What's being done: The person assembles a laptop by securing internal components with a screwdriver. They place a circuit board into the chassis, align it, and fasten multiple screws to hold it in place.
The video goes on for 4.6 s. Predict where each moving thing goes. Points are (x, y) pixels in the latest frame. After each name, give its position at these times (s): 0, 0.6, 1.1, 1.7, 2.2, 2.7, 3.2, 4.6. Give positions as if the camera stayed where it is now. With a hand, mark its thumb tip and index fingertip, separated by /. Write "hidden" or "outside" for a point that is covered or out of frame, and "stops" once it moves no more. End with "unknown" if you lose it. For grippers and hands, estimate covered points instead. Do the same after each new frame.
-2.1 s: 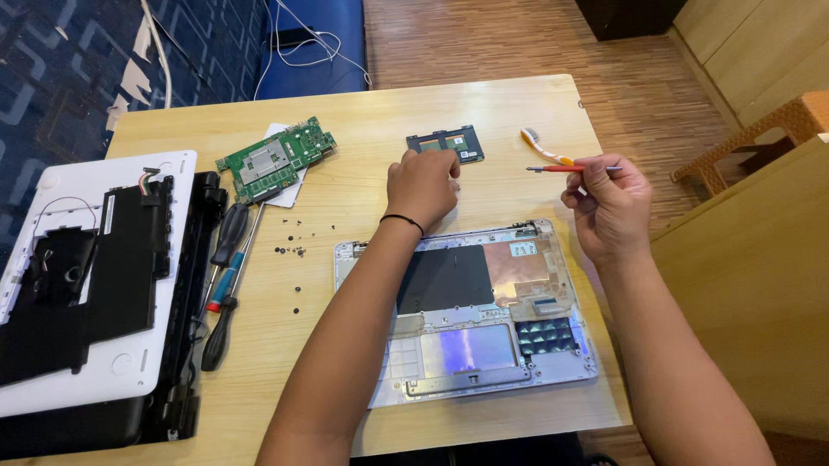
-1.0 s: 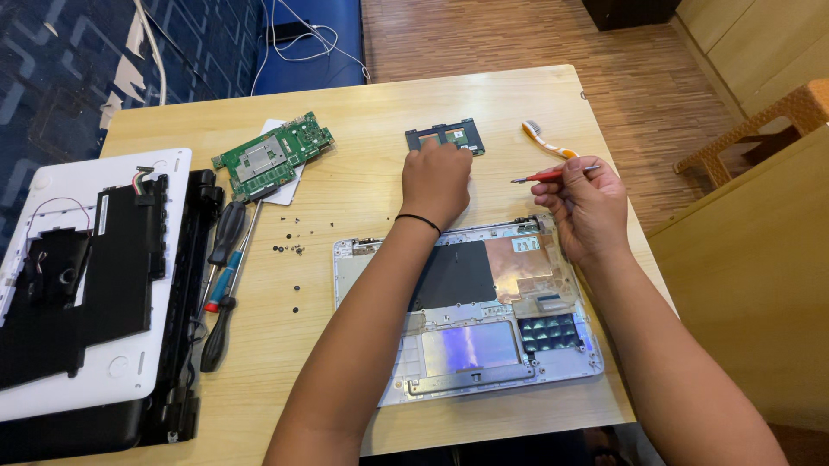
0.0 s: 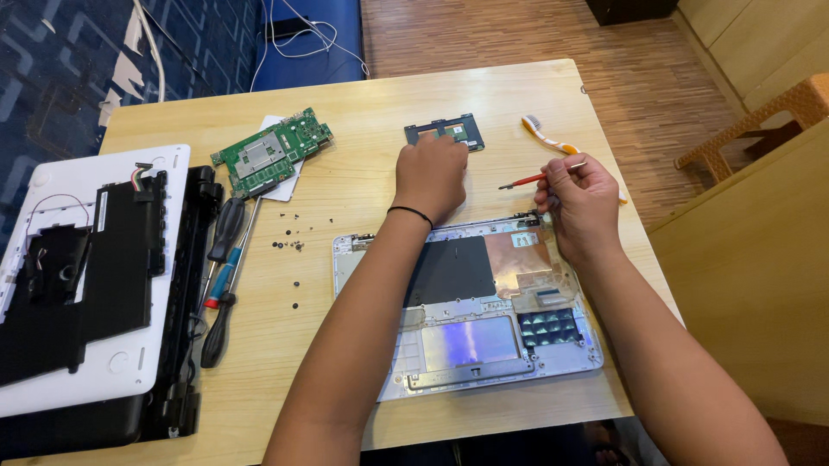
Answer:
small red screwdriver: (539, 177) (522, 188) (512, 208) (505, 216) (517, 219) (519, 215) (504, 217) (516, 209)
tiny screw: hidden (461, 190) (470, 220) (473, 225) hidden hidden hidden hidden
left hand: (459, 172)/(457, 172) (459, 195)/(459, 184) (464, 228)/(469, 208) (469, 229)/(475, 207) (466, 237)/(474, 223) (495, 229)/(502, 215) (504, 231)/(503, 228) (449, 198)/(456, 183)
right hand: (553, 157)/(555, 168) (533, 168)/(534, 179) (517, 204)/(518, 202) (509, 210)/(510, 211) (508, 202)/(515, 213) (500, 213)/(510, 219) (504, 211)/(502, 205) (519, 192)/(523, 187)

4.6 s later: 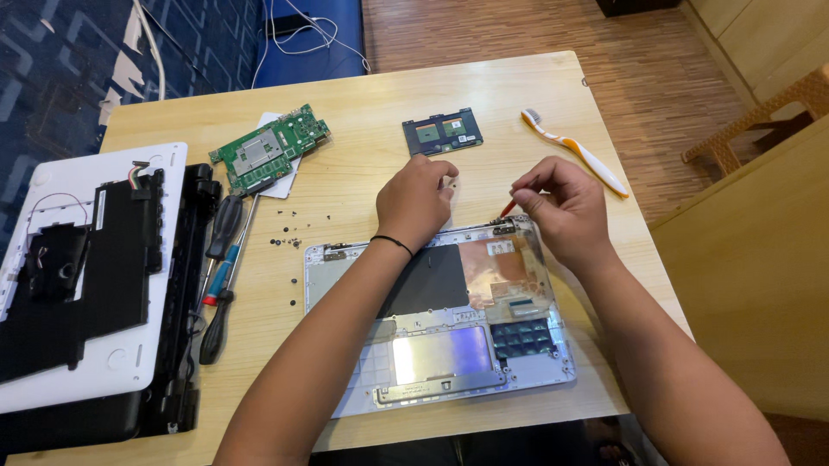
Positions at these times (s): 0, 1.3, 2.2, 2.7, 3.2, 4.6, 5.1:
small red screwdriver: (513, 203) (547, 190) (519, 214) (517, 215) (517, 212) (516, 214) (526, 191)
tiny screw: (455, 185) (499, 201) hidden hidden hidden hidden hidden
left hand: (447, 193)/(454, 178) (502, 196)/(501, 199) (502, 216)/(505, 208) (514, 227)/(511, 209) (513, 222)/(512, 214) (373, 200)/(383, 205) (379, 200)/(391, 201)
right hand: (517, 186)/(520, 181) (562, 182)/(569, 181) (517, 197)/(526, 200) (508, 201)/(525, 203) (506, 201)/(510, 203) (509, 198)/(526, 195) (534, 176)/(545, 180)

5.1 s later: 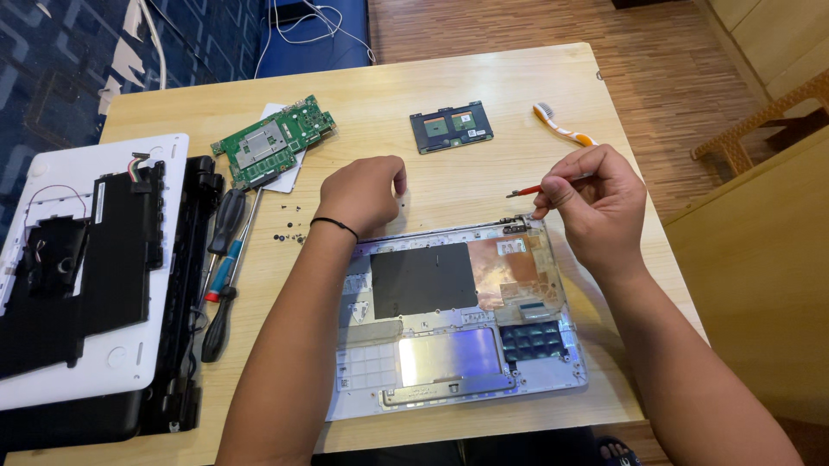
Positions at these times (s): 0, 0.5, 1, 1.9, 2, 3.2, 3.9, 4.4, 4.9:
small red screwdriver: (539, 189) (542, 193) (529, 196) (535, 200) (536, 200) hidden (533, 214) (533, 213) (513, 212)
tiny screw: hidden (463, 190) (477, 184) (488, 184) (490, 187) hidden hidden hidden hidden
left hand: (385, 197)/(397, 197) (463, 198)/(465, 191) (478, 182)/(475, 183) (490, 182)/(486, 182) (491, 185)/(488, 184) (526, 225)/(531, 207) (523, 212)/(523, 196) (302, 223)/(307, 220) (311, 220)/(309, 222)
right hand: (548, 174)/(559, 178) (552, 192)/(567, 191) (540, 206)/(553, 202) (542, 210)/(559, 209) (544, 208)/(562, 208) (520, 196)/(548, 205) (527, 199)/(537, 199) (529, 192)/(545, 194) (532, 182)/(542, 190)

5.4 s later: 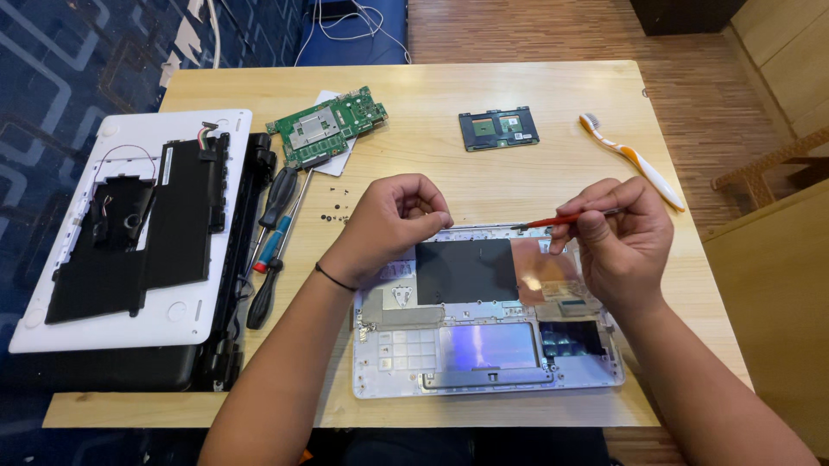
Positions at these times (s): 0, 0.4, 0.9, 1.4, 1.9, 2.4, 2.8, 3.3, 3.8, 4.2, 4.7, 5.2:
small red screwdriver: (562, 220) (546, 212) (579, 189) (473, 203) (470, 214) (462, 217) (459, 228) (450, 230) hidden hidden hidden (457, 235)
silver laptop chassis: (483, 309) (491, 310) (542, 304) (550, 295) stops
left hand: (447, 220)/(448, 210) (390, 185)/(386, 167) (413, 203)/(411, 199) (437, 218)/(436, 203) (446, 227)/(443, 210) (441, 233)/(447, 208) (435, 232)/(440, 221) (457, 237)/(450, 224) (458, 231)/(456, 226) (461, 230)/(456, 228) (461, 238)/(453, 228) (410, 220)/(418, 209)
right hand: (592, 209)/(596, 210) (571, 186)/(575, 192) (592, 165)/(611, 172) (494, 192)/(506, 190) (489, 206)/(499, 202) (482, 207)/(490, 204) (456, 212)/(467, 214) (442, 213)/(455, 214) (441, 224)/(462, 222) (451, 222)/(469, 220) (452, 222)/(461, 221) (453, 225)/(464, 226)

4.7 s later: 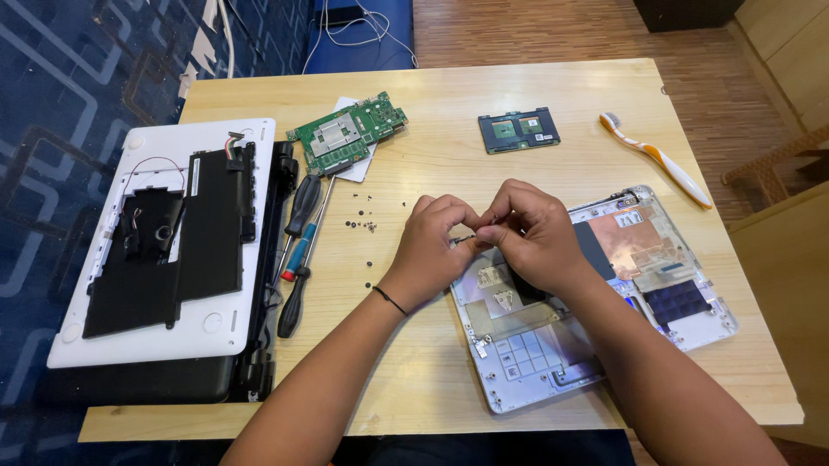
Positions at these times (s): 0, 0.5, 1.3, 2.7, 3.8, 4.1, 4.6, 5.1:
small red screwdriver: hidden (486, 238) (488, 236) (484, 236) (489, 232) (512, 208) (505, 216) (502, 218)
left hand: (490, 241)/(481, 231) (437, 224)/(444, 213) (361, 212)/(367, 203) (355, 215)/(359, 210) (374, 228)/(373, 229) (373, 228)/(370, 228) (379, 205)/(382, 198) (401, 208)/(401, 205)
right hand: (481, 225)/(490, 224) (482, 229)/(492, 229) (482, 222)/(487, 219) (478, 220)/(490, 221) (484, 216)/(493, 219) (517, 187)/(523, 193) (504, 192)/(511, 199) (499, 195)/(507, 204)

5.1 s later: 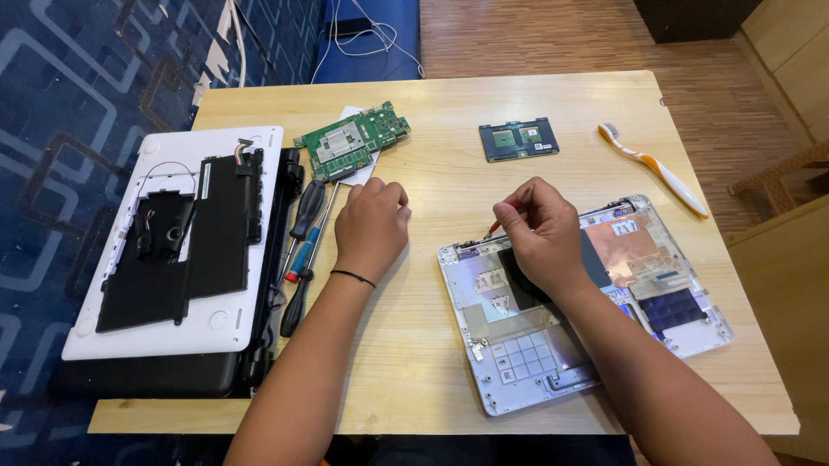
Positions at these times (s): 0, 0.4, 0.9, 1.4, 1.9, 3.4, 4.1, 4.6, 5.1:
small red screwdriver: (499, 223) (498, 222) (492, 218) (490, 222) (487, 226) (473, 243) (471, 243) (474, 241) (467, 244)
tiny screw: (404, 209) (404, 209) (432, 219) (466, 231) (469, 236) hidden hidden hidden hidden
left hand: (402, 212)/(402, 209) (390, 212)/(397, 208) (404, 214)/(404, 215) (462, 242)/(465, 228) (464, 240)/(477, 213) (480, 251)/(476, 239) (477, 249)/(475, 247) (488, 248)/(481, 239) (473, 247)/(470, 248)
right hand: (495, 201)/(504, 209) (493, 202)/(502, 211) (495, 205)/(499, 206) (505, 209)/(502, 209) (496, 215)/(494, 216) (467, 232)/(470, 237) (469, 237)/(474, 238) (475, 235)/(485, 228) (467, 236)/(473, 236)

